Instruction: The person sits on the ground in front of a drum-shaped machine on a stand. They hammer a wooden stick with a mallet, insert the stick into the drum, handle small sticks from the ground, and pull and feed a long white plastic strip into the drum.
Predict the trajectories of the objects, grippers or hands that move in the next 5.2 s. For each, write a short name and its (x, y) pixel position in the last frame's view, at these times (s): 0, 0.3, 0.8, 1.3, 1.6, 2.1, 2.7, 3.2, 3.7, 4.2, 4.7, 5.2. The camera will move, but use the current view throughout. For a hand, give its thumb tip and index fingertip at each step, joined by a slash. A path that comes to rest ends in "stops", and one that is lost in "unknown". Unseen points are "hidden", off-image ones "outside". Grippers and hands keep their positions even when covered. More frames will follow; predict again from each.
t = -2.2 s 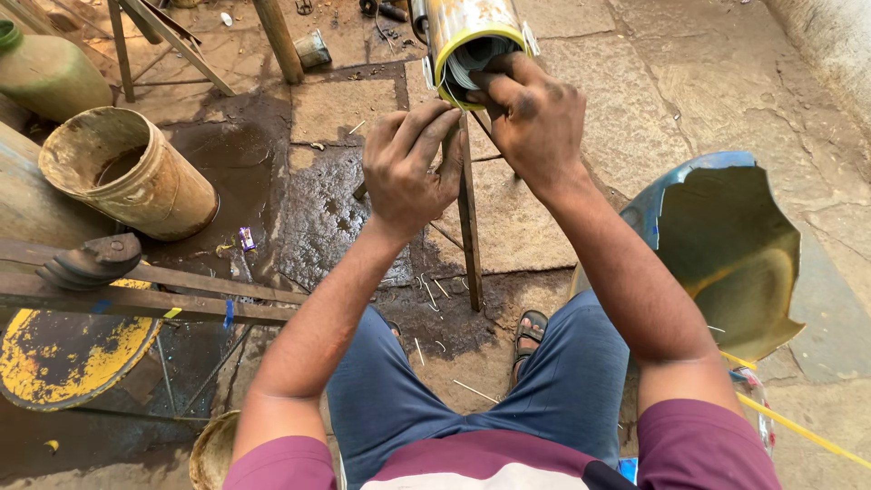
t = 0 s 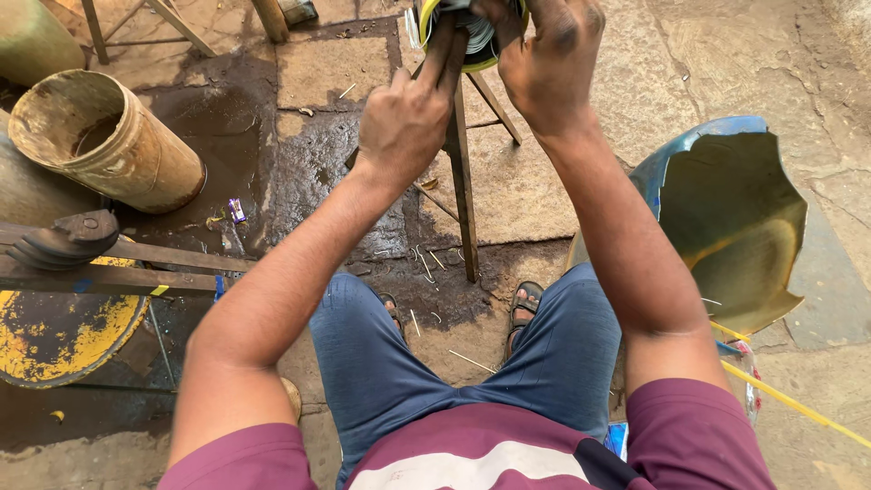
left hand: (432, 82)/(463, 34) (427, 76)/(443, 23) (381, 65)/(412, 27) (412, 57)/(430, 17) (414, 83)/(441, 35) (415, 71)/outside (408, 85)/(439, 33) (392, 64)/(416, 25) (425, 83)/(438, 42) (445, 82)/(448, 41) (432, 111)/(437, 45) (388, 230)/(392, 210)
right hand: (489, 3)/outside (508, 53)/(488, 44) (455, 22)/(486, 44) unknown

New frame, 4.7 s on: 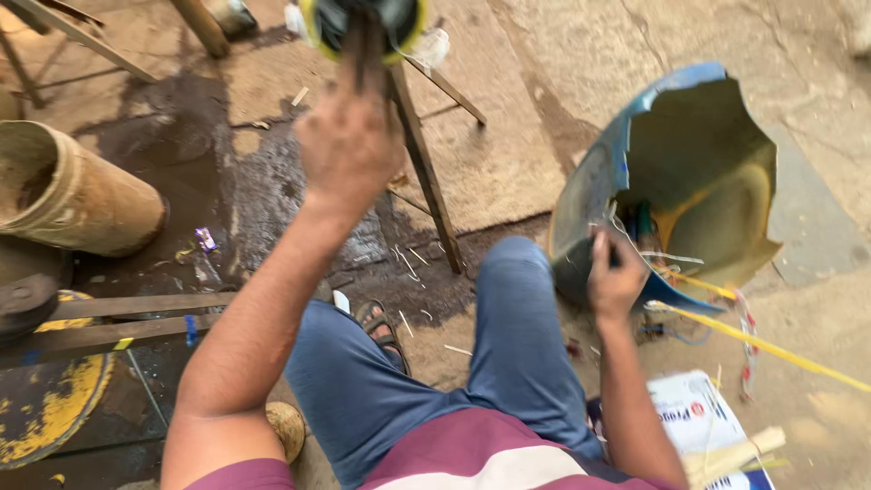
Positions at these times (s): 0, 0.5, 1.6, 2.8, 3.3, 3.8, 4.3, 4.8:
red and blue mallet: hidden (550, 359) (550, 332) outside outside outside outside (601, 20)
wooden stick with green tape: hidden (528, 350) (504, 311) (438, 160) (450, 143) (489, 119) (487, 92) (485, 105)
left hand: (371, 112)/(359, 42) (352, 243)/(351, 221) (438, 267)/(463, 244) (491, 268)/(477, 288) (516, 229)/(502, 243) (586, 193)/(565, 216) (629, 145)/(585, 177) (613, 193)/(591, 195)
right hand: (601, 236)/(596, 228) (524, 371)/(558, 374) (543, 371)/(543, 352) outside outside outside outside (628, 29)/outside

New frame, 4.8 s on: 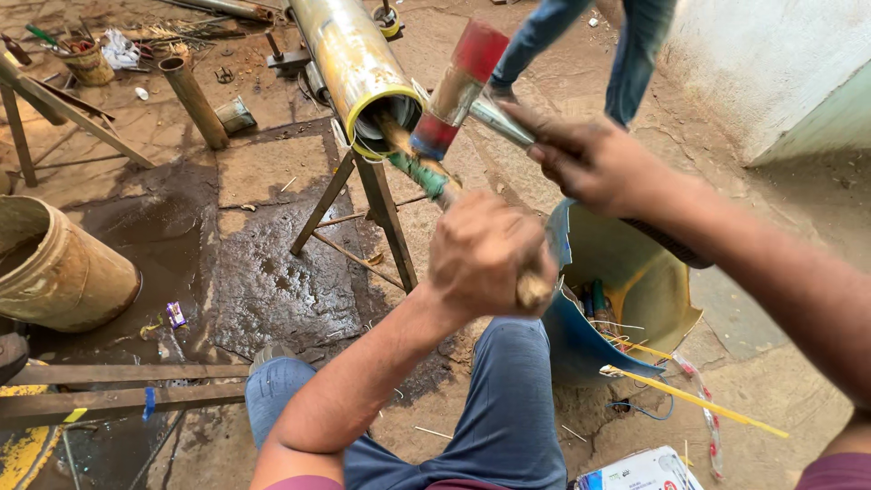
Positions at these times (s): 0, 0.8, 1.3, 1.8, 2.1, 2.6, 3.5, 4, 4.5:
red and blue mallet: (524, 136) (478, 93) (425, 73) (440, 118) (618, 299) outside (563, 340) (450, 137) (410, 198)
wooden stick with green tape: (449, 193) (303, 245) (350, 242) (382, 244) (402, 282) (420, 265) (366, 236) (382, 242) (313, 233)
left hand: (539, 254)/(522, 255) (356, 318)/(349, 331) (405, 319)/(383, 333) (455, 306)/(439, 326) (485, 358)/(448, 376) (493, 327)/(468, 347) (411, 308)/(402, 330) (438, 321)/(413, 326) (342, 358)/(322, 340)
right hand: (542, 142)/(515, 87) (478, 123)/(471, 54) (437, 87)/(417, 71) (479, 139)/(440, 85) (595, 325)/(568, 328) (506, 456)/(518, 462) (542, 351)/(515, 321) (437, 146)/(467, 203) (429, 186)/(429, 233)

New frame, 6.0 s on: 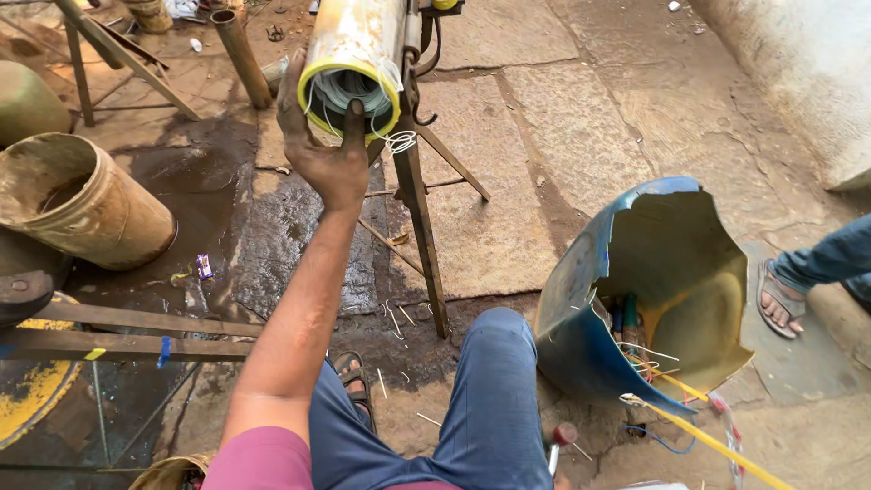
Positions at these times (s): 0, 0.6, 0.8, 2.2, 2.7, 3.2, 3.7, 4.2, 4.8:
short thin wooden stick: (381, 384) (381, 384) (381, 384) (381, 384) (381, 384) (381, 384) (381, 386) (369, 333) (425, 276)
left hand: (356, 99)/(297, 65) (388, 106)/(347, 67) (384, 97)/(352, 62) (352, 76)/(328, 79) (319, 201)/(306, 209) (353, 246)/(350, 258) (303, 250)/(315, 256) (330, 249)/(336, 256) (417, 283)/(421, 283)
right hand: (535, 440)/(550, 432) (541, 429)/(550, 417) (571, 400)/(581, 388) unknown

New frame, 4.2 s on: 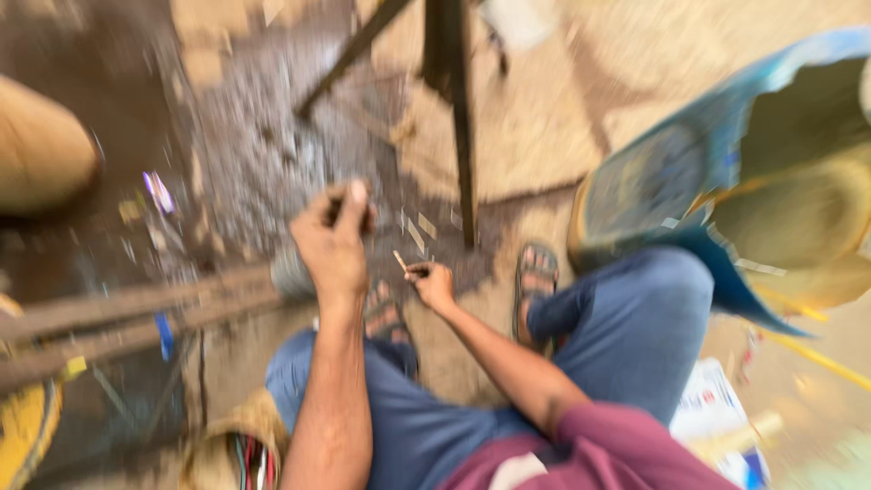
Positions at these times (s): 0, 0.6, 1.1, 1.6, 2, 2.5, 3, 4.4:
short thin wooden stick: (403, 264) (515, 218) (528, 217) (527, 216) outside hidden hidden hidden
left hand: (360, 184)/(367, 190) (473, 212)/(475, 209) (476, 220)/(482, 217) (477, 213)/(483, 211) (439, 174)/(447, 171) (435, 163)/(443, 161) (443, 168)/(451, 163) (411, 164)/(413, 167)
right hand: (400, 269)/(404, 262) (519, 231)/(517, 220) (539, 244)/(537, 235) (541, 231)/(540, 222) (623, 53)/(647, 22) outside outside (471, 40)/(478, 23)

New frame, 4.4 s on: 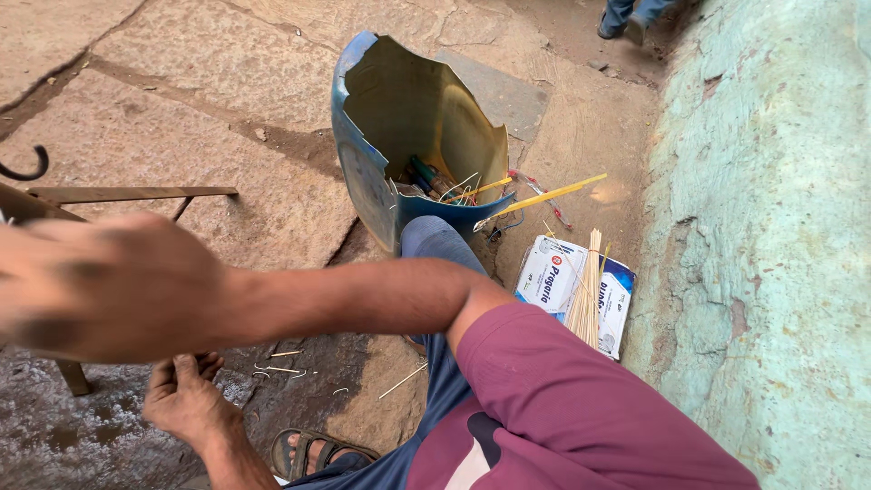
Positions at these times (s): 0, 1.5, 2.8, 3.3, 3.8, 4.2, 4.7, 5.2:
long thin wooden stick: (403, 380) (335, 381) (389, 406) stops
short thin wooden stick: (284, 354) (284, 354) (284, 354) (284, 354) (288, 353) (241, 373) (169, 408) (191, 360)
left hand: (181, 345)/(189, 344) (143, 375)/(138, 364) (128, 420)/(141, 410) outside outside outside (168, 403)/(168, 397) (177, 374)/(191, 353)
right hand: (26, 285)/(26, 268) (332, 370)/(330, 370) (370, 385)/(372, 376) (296, 352)/(297, 345) (299, 347)/(305, 341) (268, 368)/(265, 370) (219, 385)/(211, 379) (223, 347)/(222, 341)

